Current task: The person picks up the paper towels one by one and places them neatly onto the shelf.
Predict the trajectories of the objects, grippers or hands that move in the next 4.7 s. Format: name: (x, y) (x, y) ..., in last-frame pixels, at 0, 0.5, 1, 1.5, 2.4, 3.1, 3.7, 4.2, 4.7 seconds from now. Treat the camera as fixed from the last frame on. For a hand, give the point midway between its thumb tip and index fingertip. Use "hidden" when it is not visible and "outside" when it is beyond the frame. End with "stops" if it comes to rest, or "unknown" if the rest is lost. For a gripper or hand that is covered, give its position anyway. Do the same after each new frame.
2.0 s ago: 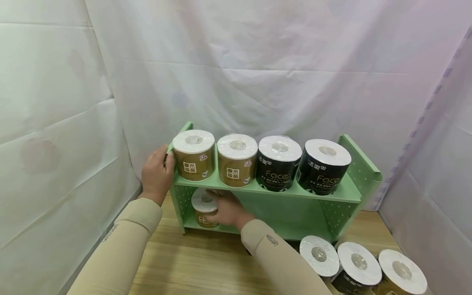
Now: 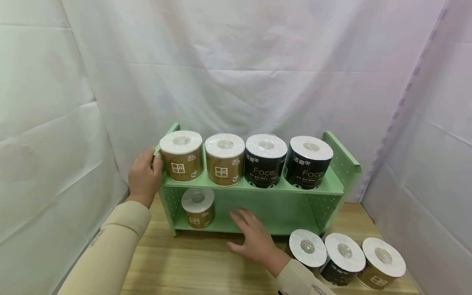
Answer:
right hand: (228, 230) (250, 232) (265, 236) (276, 238) (298, 247) (310, 255) (315, 262) (314, 262) (313, 258)

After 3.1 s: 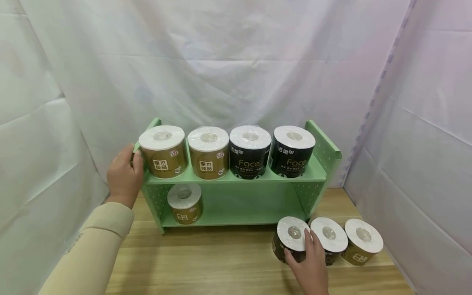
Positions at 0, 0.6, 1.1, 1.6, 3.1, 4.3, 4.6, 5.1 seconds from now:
black-wrapped paper roll: (291, 240) (292, 240) (292, 241) (293, 240) (293, 239) (290, 238) (287, 234) (282, 230)
right hand: (297, 242) (302, 247) (301, 248) (300, 244) (298, 242) (297, 239) (294, 236) (288, 231)

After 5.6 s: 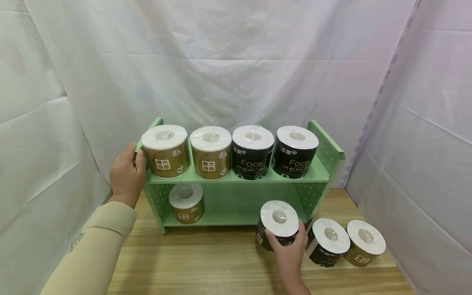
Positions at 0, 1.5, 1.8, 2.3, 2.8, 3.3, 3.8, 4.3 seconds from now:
black-wrapped paper roll: (277, 225) (259, 209) (256, 207) (250, 205) (244, 203) (240, 203) (235, 202) (231, 202)
right hand: (284, 227) (262, 207) (259, 205) (253, 203) (246, 201) (242, 199) (237, 197) (233, 197)

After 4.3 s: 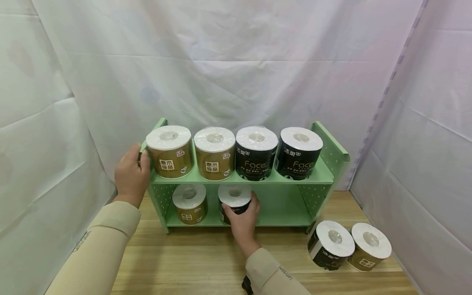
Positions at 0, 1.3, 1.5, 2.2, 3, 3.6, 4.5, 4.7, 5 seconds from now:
black-wrapped paper roll: (235, 203) (227, 202) (226, 203) stops
right hand: (236, 198) (229, 199) (227, 200) (224, 199) (223, 200) (222, 200) (224, 200) (225, 201) (230, 204)

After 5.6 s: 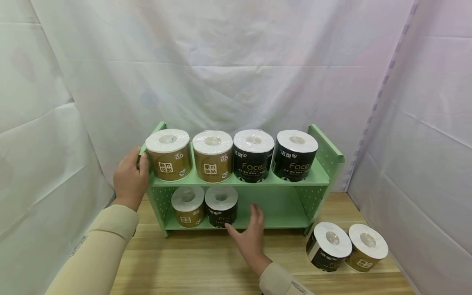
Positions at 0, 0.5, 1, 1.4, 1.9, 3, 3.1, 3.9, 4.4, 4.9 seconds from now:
right hand: (238, 215) (251, 221) (267, 225) (285, 227) (306, 234) (333, 243) (335, 244) (340, 249) stops

